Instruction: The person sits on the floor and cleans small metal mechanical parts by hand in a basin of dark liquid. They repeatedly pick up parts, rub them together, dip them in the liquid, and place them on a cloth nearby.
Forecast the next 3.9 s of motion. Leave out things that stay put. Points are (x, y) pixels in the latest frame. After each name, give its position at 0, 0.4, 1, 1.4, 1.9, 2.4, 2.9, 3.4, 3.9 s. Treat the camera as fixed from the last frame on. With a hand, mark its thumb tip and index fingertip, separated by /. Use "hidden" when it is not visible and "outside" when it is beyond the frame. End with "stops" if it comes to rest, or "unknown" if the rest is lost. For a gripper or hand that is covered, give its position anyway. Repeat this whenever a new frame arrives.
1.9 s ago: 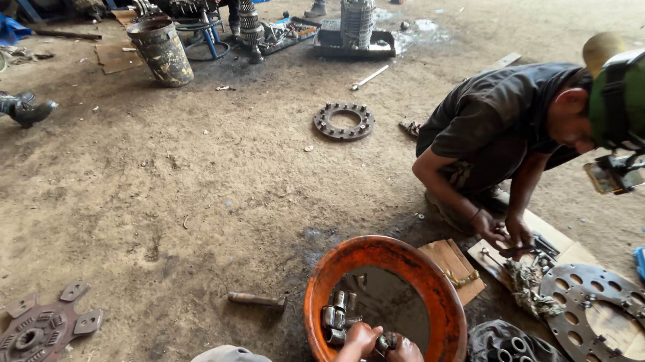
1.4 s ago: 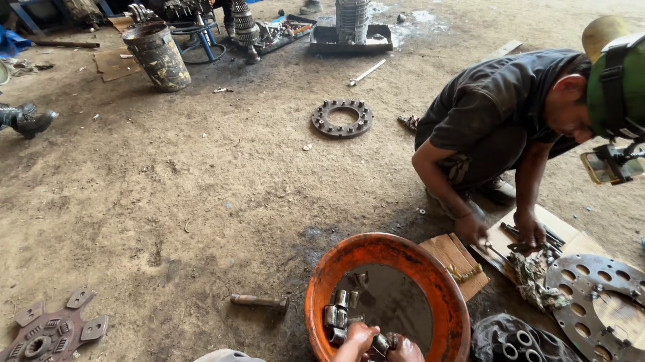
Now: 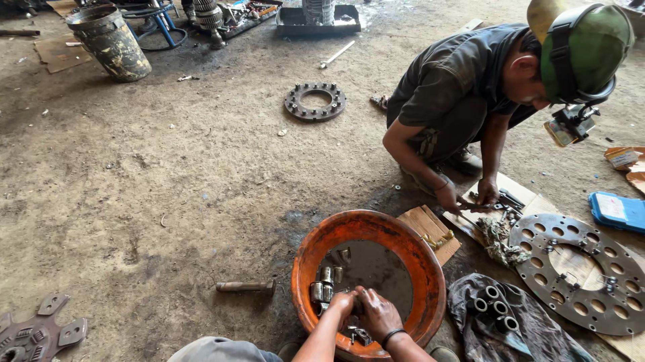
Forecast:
steel cylindrical bushing: (358, 303) (361, 305) (369, 298) (342, 299) (354, 308) (358, 312) (360, 315) (354, 298) (354, 283)
small dark oil-soaked rag: hidden hidden hidden (375, 312) (394, 312) (401, 294) (385, 316) (365, 305) (360, 316)
left hand: (356, 289)/(359, 306) (359, 288)/(357, 303) (367, 282)/(363, 292) (342, 282)/(336, 295) (355, 304)/(348, 308) (359, 302)/(349, 311) (360, 302)/(353, 310) (357, 300)/(359, 301) (357, 295)/(363, 299)
right hand: (357, 313)/(358, 291) (364, 311)/(360, 297) (369, 301)/(365, 302) (372, 314)/(380, 307) (389, 333)/(388, 313) (393, 315)/(390, 303) (393, 317)/(390, 314) (360, 285)/(361, 286) (349, 283)/(357, 277)

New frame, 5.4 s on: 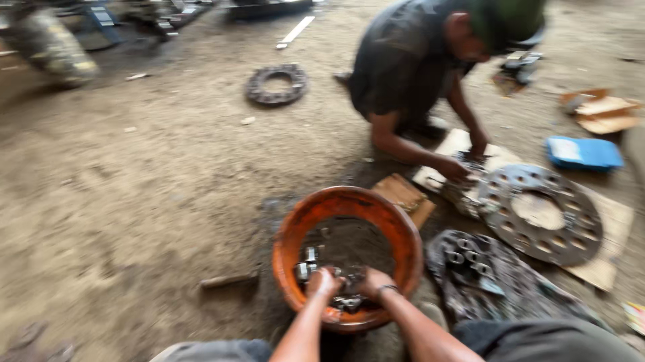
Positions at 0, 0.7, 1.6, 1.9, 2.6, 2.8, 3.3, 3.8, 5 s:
steel cylindrical bushing: (339, 276) (369, 252) (469, 283) (461, 261) (461, 292) stops
steel cylindrical bushing: hidden hidden hidden hidden (333, 299) (324, 290) (333, 299) hidden (343, 279)
small dark oil-soaked rag: hidden hidden (373, 294) (373, 294) (371, 289) (377, 277) (355, 294) hidden hidden
left hand: (344, 279)/(334, 272) (335, 257)/(328, 257) (326, 286)/(323, 281) (328, 288)/(327, 285) (327, 305)/(323, 303) (328, 293)/(325, 291) (333, 285)/(331, 283) (331, 271)/(344, 270) (335, 270)/(342, 275)
right hand: (355, 287)/(358, 272) (358, 258)/(367, 242) (466, 282)/(483, 289) (469, 264)/(487, 260) (380, 292)/(376, 286) (378, 297)/(371, 288) (361, 292)/(360, 290) (336, 274)/(345, 272) (351, 267)/(351, 271)

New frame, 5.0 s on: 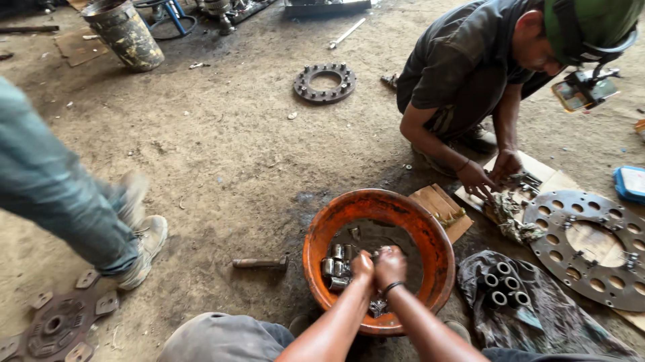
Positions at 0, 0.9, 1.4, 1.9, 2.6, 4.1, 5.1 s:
steel cylindrical bushing: (375, 257) (389, 243) (365, 236) (360, 229) (367, 232) (356, 264) (355, 257)
left hand: (369, 248)/(374, 254) (384, 239)/(388, 249) (361, 217)/(368, 228) (355, 218)/(360, 224) (356, 218)/(364, 226) (353, 248)/(356, 254) (346, 245)/(345, 254)
right hand: (384, 248)/(384, 251) (394, 232)/(392, 236) (375, 231)/(373, 231) (366, 230)/(372, 223) (375, 223)/(374, 223) (391, 286)/(393, 275) (363, 254)/(365, 253)

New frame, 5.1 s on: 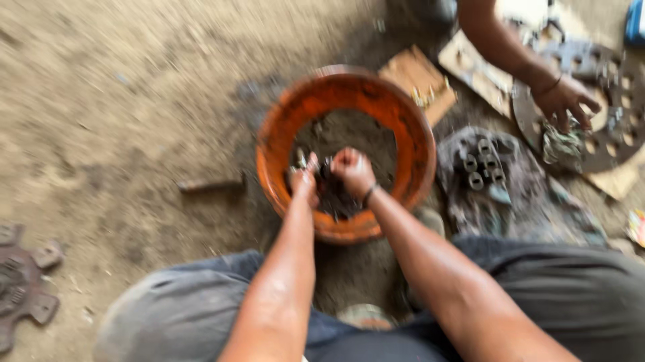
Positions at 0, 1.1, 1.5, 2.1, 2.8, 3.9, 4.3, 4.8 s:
steel cylindrical bushing: (326, 168) (353, 175) (350, 170) (349, 180) (346, 170) (343, 158) (341, 169) (343, 158)
small dark oil-soaked rag: (338, 192) (345, 209) (344, 206) (344, 210) (340, 204) (342, 194) (335, 200) (339, 193)
left hand: (313, 155)/(314, 163) (351, 162)/(343, 166) (345, 156)/(337, 162) (348, 165)/(338, 170) (344, 160)/(344, 156) (338, 155)/(340, 146) (336, 149)/(334, 167) (338, 146)/(342, 149)
right hand: (333, 166)/(336, 164) (347, 195)/(348, 189) (338, 196)/(339, 177) (346, 197)/(347, 188) (337, 181)/(335, 177) (341, 175)/(335, 166) (346, 182)/(344, 180) (343, 174)/(344, 167)

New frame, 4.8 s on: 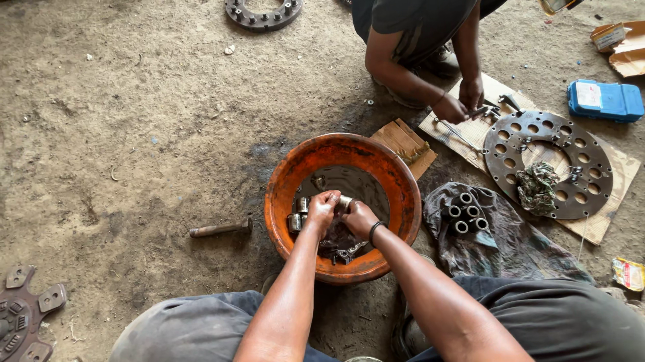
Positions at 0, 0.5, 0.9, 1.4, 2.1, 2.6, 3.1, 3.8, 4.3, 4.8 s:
steel cylindrical bushing: (344, 203) (343, 203) (343, 210) (341, 207) (317, 216) (315, 213) (318, 216) (331, 216) (332, 214) (329, 219)
small dark oil-soaked rag: (340, 234) (337, 238) (337, 241) (341, 236) (343, 250) (349, 238) (333, 239) (330, 249) stops
left hand: (339, 193)/(343, 195) (334, 189)/(339, 201) (342, 194)/(342, 205) (333, 197)/(335, 192) (305, 203)/(316, 218) (303, 206)/(317, 218) (309, 206)/(316, 217) (324, 202)/(325, 215) (328, 203)/(331, 212) (326, 208)/(323, 218)
right hand: (343, 217)/(345, 212) (348, 216)/(344, 216) (346, 223)/(346, 220) (349, 220)/(338, 206) (364, 241)/(363, 223) (366, 231)/(368, 220) (329, 212)/(330, 209) (339, 232)/(328, 222) (332, 225)/(333, 219) (338, 235)/(329, 223)

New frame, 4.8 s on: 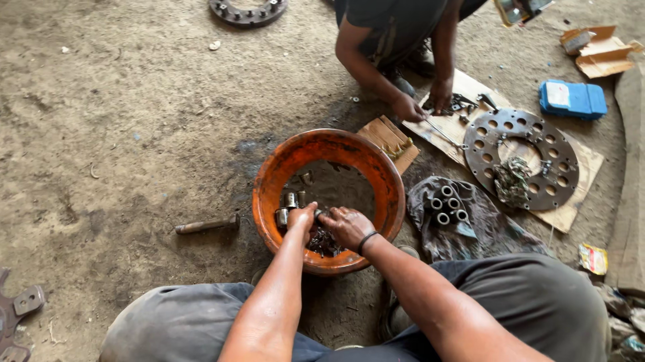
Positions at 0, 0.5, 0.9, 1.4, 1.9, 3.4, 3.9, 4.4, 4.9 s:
steel cylindrical bushing: (321, 213) (329, 215) (335, 200) (332, 205) (336, 212) (332, 195) (329, 199) (338, 203) (333, 209)
small dark oil-soaked rag: (324, 239) (326, 235) (331, 231) (330, 231) (332, 240) (334, 226) (339, 220) (345, 228) (342, 230)
left hand: (318, 202)/(315, 212) (328, 202)/(323, 209) (332, 189)/(330, 188) (329, 185)/(330, 197) (339, 199)/(330, 198) (326, 185)/(323, 177) (333, 208)/(329, 195) (345, 210)/(342, 196) (327, 191)/(332, 205)
right hand: (331, 228)/(322, 216) (340, 231)/(338, 224) (336, 216)/(337, 211) (338, 215)/(336, 211) (332, 232)/(335, 225) (345, 206)/(333, 196) (338, 184)/(333, 186) (347, 194)/(349, 195) (333, 213)/(334, 191)

